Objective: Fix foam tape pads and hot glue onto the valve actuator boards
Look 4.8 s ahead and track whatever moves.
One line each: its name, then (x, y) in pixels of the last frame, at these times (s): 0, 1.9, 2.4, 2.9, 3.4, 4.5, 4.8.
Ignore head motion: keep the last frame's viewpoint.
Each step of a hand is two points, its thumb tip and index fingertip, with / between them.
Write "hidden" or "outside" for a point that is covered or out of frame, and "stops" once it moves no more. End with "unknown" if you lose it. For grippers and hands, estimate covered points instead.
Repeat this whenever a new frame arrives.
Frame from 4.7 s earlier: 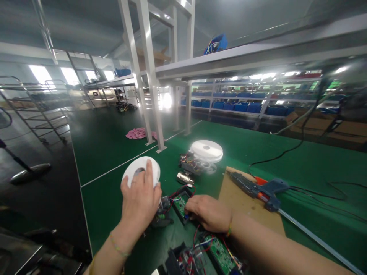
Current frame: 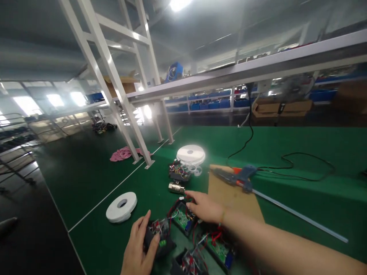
blue hot glue gun with orange trigger: (238, 179) (244, 184) (261, 141) (219, 175) (204, 190) (204, 200) (202, 200)
left hand: (152, 233)/(149, 213) (178, 224)/(182, 216) (177, 222)/(182, 214) (176, 222)/(181, 216) (174, 221)/(177, 226) (171, 222)/(179, 220) (172, 222)/(173, 228)
right hand: (189, 204)/(183, 196) (260, 182)/(241, 177) (256, 147)/(261, 146) (226, 187)/(220, 193) (207, 203)/(206, 210) (209, 215)/(211, 226) (207, 215)/(211, 225)

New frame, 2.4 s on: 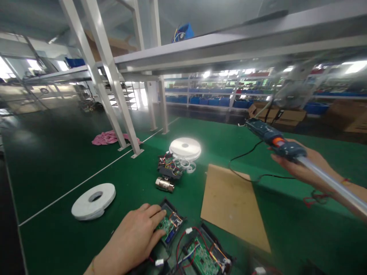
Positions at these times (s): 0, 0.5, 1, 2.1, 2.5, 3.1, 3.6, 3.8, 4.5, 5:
blue hot glue gun with orange trigger: (276, 143) (225, 181) (201, 196) (198, 208) (196, 208) stops
left hand: (161, 227)/(167, 217) (159, 227)/(165, 219) (156, 225)/(159, 231) (152, 226)/(163, 223) (154, 226)/(154, 233) stops
right hand: (268, 149)/(272, 148) (231, 196)/(220, 202) (201, 212)/(198, 217) (202, 226)/(201, 238) (200, 227)/(201, 238) (194, 218)/(199, 239) (192, 216)/(199, 238) (191, 215)/(199, 237) (192, 217)/(201, 241) (193, 218)/(204, 245)

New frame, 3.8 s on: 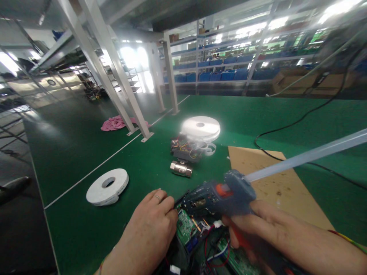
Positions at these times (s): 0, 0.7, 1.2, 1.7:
right hand: (224, 210)/(235, 236) (226, 213)/(237, 241) (228, 216)/(242, 246) (230, 219)/(244, 249)

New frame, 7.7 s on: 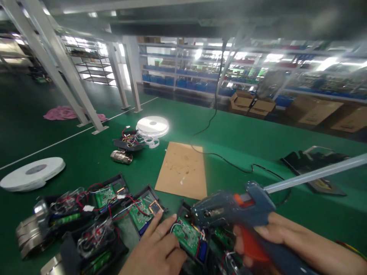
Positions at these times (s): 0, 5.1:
left hand: (182, 258)/(182, 257) outside/(238, 248)

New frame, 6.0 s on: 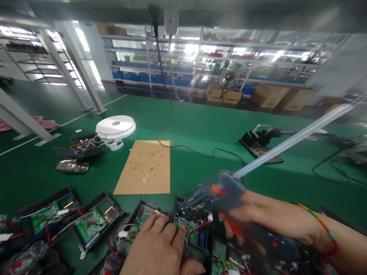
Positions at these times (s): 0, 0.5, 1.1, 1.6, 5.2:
blue hot glue gun with orange trigger: (220, 199) (219, 199) (222, 200) (224, 201) (286, 271)
right hand: (225, 211)/(228, 232) (225, 213)/(229, 231) (226, 214)/(235, 237) (231, 216)/(238, 235) outside

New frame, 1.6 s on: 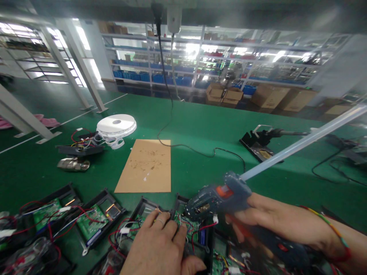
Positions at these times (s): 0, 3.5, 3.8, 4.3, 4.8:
blue hot glue gun with orange trigger: (225, 199) (285, 268) (282, 265) stops
right hand: (232, 214)/(238, 233) outside outside outside outside

